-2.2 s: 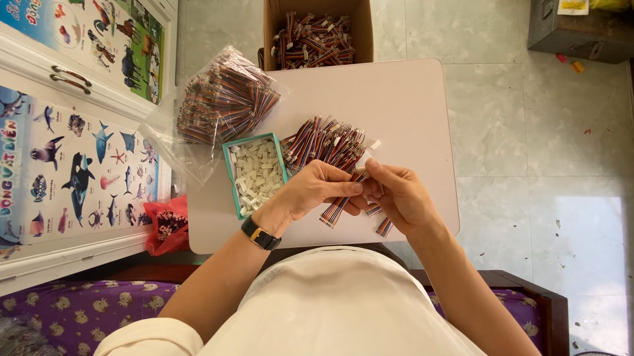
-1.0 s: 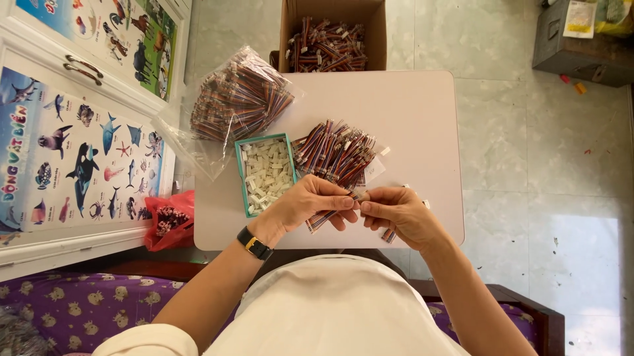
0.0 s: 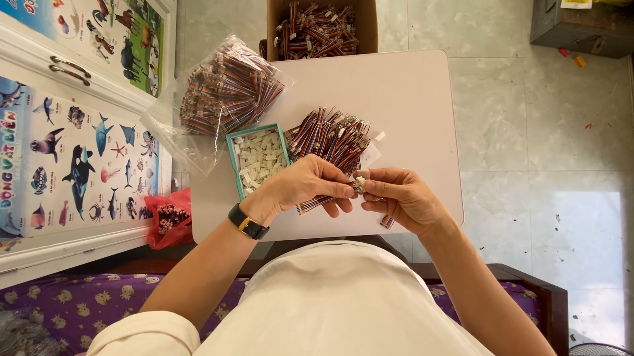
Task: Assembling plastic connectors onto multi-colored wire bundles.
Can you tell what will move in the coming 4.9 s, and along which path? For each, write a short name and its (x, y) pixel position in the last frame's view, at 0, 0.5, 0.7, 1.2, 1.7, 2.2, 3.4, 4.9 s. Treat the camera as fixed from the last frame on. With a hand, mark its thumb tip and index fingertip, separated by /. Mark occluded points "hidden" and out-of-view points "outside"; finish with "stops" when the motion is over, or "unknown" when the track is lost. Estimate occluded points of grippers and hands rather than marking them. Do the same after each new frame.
multi-colored wire bundle: (323, 199) (324, 198) (323, 196) (330, 184) (332, 185) (338, 180) (377, 166) (377, 166)
white plastic connector: (360, 184) (358, 184) (357, 183) (359, 176) (359, 173) (358, 175) (393, 154) (393, 154)
left hand: (351, 194)/(354, 192) (352, 194)/(352, 193) (352, 191)/(352, 193) (353, 182)/(350, 197) (351, 176)/(353, 191) (349, 180)/(349, 193) (325, 168)/(326, 167) (345, 137)/(352, 123)
right hand: (371, 184)/(363, 173) (365, 183)/(362, 175) (359, 186)/(359, 179) (360, 178)/(361, 169) (362, 174)/(363, 167) (361, 176)/(361, 170) (386, 136)/(390, 129) (348, 115)/(346, 114)

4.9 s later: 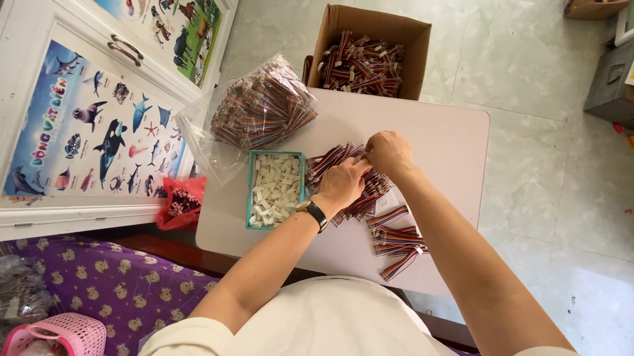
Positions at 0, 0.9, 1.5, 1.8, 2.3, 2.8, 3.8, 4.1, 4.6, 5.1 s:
handful of white connectors: hidden (336, 176) (345, 185) (349, 188) (355, 195) (352, 213) (377, 224) (386, 228) (389, 240) (392, 243)
multi-colored wire bundle: hidden hidden hidden hidden hidden (319, 183) (336, 242) (335, 248) (325, 249) (323, 250)
left hand: (359, 178)/(369, 166) (320, 154)/(323, 151) (237, 182)/(235, 163) (228, 181)/(230, 167) (302, 166)/(302, 160) (340, 189)/(339, 188) (363, 212)/(369, 215) (362, 221)/(366, 224) (359, 229)/(360, 235) (354, 231)/(354, 234)
right hand: (369, 155)/(368, 153) (332, 157)/(325, 157) (257, 199)/(260, 192) (247, 184)/(251, 181) (358, 163)/(351, 166) (345, 185)/(338, 189) (377, 197)/(371, 196) (385, 210)/(365, 189) (377, 220)/(369, 208) (376, 222)/(371, 212)

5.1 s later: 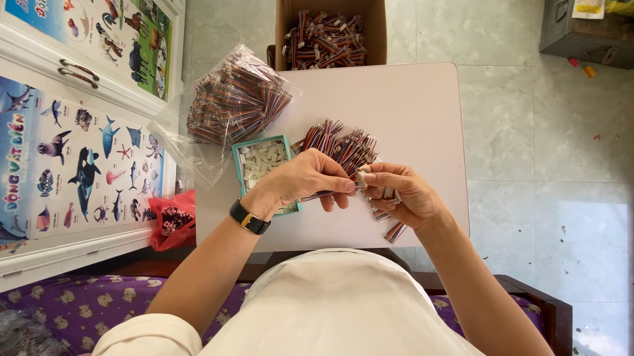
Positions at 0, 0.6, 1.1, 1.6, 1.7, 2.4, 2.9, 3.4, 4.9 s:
handful of white connectors: (390, 195) (393, 194) (393, 192) (391, 184) (391, 186) (371, 188) (359, 190) hidden hidden
multi-colored wire bundle: (325, 194) (331, 191) (335, 193) (344, 184) (345, 183) (401, 187) (410, 183) stops
white plastic connector: (361, 179) (360, 183) (361, 185) (361, 180) (361, 179) (423, 184) stops
multi-colored wire bundle: hidden hidden hidden hidden hidden hidden (348, 152) (355, 160) (334, 193)
left hand: (352, 189)/(352, 192) (351, 195)/(350, 195) (355, 194)/(351, 196) (352, 184)/(350, 197) (352, 186)/(349, 201) (341, 182)/(328, 171) (345, 157)/(336, 170) (352, 163)/(361, 166) (353, 180)/(357, 185)
right hand: (371, 178)/(364, 170) (366, 182)/(364, 176) (365, 183)/(364, 177) (360, 185)/(365, 176) (360, 186)/(365, 177) (421, 182)/(427, 179) (348, 166)/(347, 170) (358, 175)/(359, 178) (360, 163)/(355, 165)

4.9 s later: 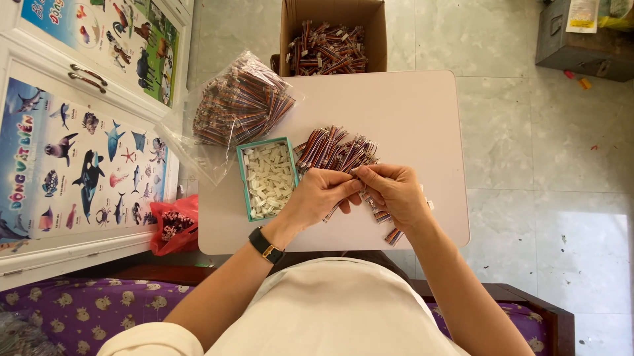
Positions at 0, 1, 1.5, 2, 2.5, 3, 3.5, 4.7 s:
handful of white connectors: hidden (377, 199) (392, 193) (403, 197) (401, 195) (405, 193) (403, 194) (396, 184)
multi-colored wire bundle: (339, 198) (343, 197) (338, 199) (330, 205) (332, 205) (333, 199) (334, 198) (343, 185)
white plastic connector: hidden (362, 176) (363, 185) (368, 195) (367, 192) (369, 192) (371, 191) (366, 180)
left hand: (358, 185)/(362, 190) (357, 196)/(361, 200) (356, 193)/(362, 197) (356, 200)/(356, 207) (358, 203)/(359, 205) (359, 201)/(359, 201) (363, 201)/(362, 201) (365, 189)/(364, 206)
right hand: (365, 169)/(360, 171) (365, 181)/(361, 173) (368, 189)/(366, 180) (376, 199)/(372, 184) (376, 195)/(372, 182) (377, 196)/(376, 183) (378, 193)/(375, 183) (369, 185)/(372, 178)

